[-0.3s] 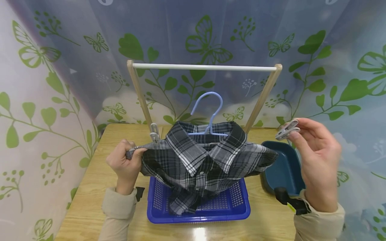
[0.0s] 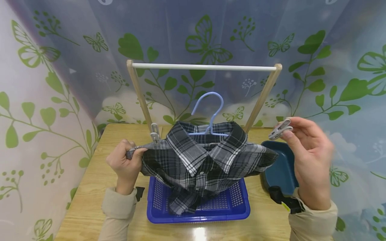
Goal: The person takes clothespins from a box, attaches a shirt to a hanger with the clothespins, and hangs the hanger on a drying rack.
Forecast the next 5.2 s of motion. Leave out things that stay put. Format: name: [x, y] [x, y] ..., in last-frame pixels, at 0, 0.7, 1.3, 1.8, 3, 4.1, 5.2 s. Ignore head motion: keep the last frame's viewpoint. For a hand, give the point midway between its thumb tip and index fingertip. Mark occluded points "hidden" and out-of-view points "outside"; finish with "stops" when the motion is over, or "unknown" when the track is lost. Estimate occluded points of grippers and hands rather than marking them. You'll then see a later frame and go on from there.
grey plastic clothespin: [280, 130] [259, 135] [255, 136] [255, 136] [256, 136] [255, 137] [264, 134]
left hand: [141, 151] [141, 151] [140, 151] [140, 151] [141, 151] [142, 151] [134, 143]
right hand: [281, 126] [261, 129] [256, 131] [257, 131] [259, 131] [258, 148] [266, 145]

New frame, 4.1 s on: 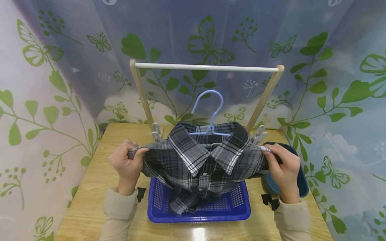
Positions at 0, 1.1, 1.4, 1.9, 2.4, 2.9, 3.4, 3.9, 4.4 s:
light blue plastic hanger: [211, 126] [216, 123] [217, 123] stops
grey plastic clothespin: [258, 137] [267, 134] stops
grey plastic clothespin: [157, 133] [161, 129] [161, 129] stops
left hand: [143, 150] [136, 142] [130, 142] [131, 150] [150, 155] [154, 161] [156, 167] stops
right hand: [260, 148] [268, 146] stops

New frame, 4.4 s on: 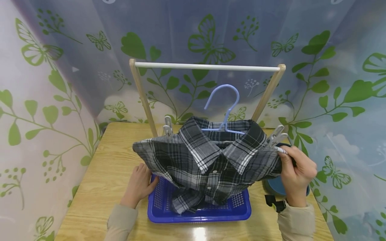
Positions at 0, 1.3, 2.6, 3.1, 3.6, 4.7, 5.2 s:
light blue plastic hanger: [225, 123] [228, 121] [231, 120] hidden hidden hidden [235, 115]
grey plastic clothespin: [276, 137] [277, 135] [280, 134] hidden hidden hidden [283, 133]
grey plastic clothespin: [168, 127] [171, 125] [174, 122] hidden hidden hidden [178, 117]
blue perforated plastic basket: [199, 198] [176, 199] [158, 205] [152, 205] [147, 205] [129, 208] [124, 209]
left hand: [158, 169] [136, 182] [119, 194] [113, 194] [108, 195] [89, 200] [83, 202]

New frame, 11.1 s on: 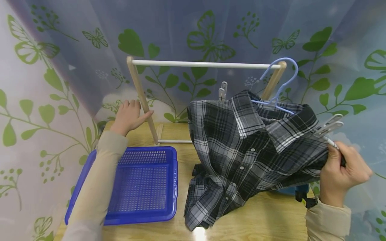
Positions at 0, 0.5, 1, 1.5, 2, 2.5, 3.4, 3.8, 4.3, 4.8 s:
black and grey plaid shirt: [244, 157] [244, 157] [243, 157] [244, 161] [244, 166] [247, 169] [252, 170] [253, 170] [255, 172] hidden
light blue plastic hanger: [275, 100] [275, 100] [274, 97] [271, 95] [270, 92] [268, 89] [267, 91] [266, 91] [268, 92] hidden
grey plastic clothespin: [329, 127] [329, 126] [327, 125] [324, 121] [323, 118] [316, 113] [311, 113] [309, 116] [310, 116] hidden
left hand: [148, 111] [151, 112] [146, 116] [138, 123] [134, 138] [127, 161] [124, 174] stops
right hand: [323, 139] [322, 139] [323, 139] [323, 138] [323, 137] [316, 135] [313, 136] stops

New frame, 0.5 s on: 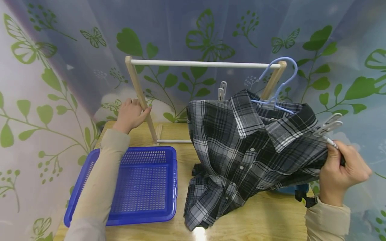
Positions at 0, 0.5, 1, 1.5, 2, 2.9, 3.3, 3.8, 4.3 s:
black and grey plaid shirt: [244, 157] [243, 157] [243, 161] [244, 165] [246, 168] [251, 170] [252, 170] [254, 171] hidden
light blue plastic hanger: [274, 100] [273, 97] [270, 95] [270, 91] [267, 89] [266, 90] [265, 91] [267, 92] hidden
grey plastic clothespin: [328, 126] [327, 124] [323, 121] [322, 117] [316, 113] [310, 113] [308, 115] [310, 115] hidden
left hand: [150, 112] [145, 116] [137, 123] [133, 139] [127, 161] [123, 175] stops
right hand: [322, 139] [322, 139] [323, 137] [323, 137] [316, 134] [313, 136] stops

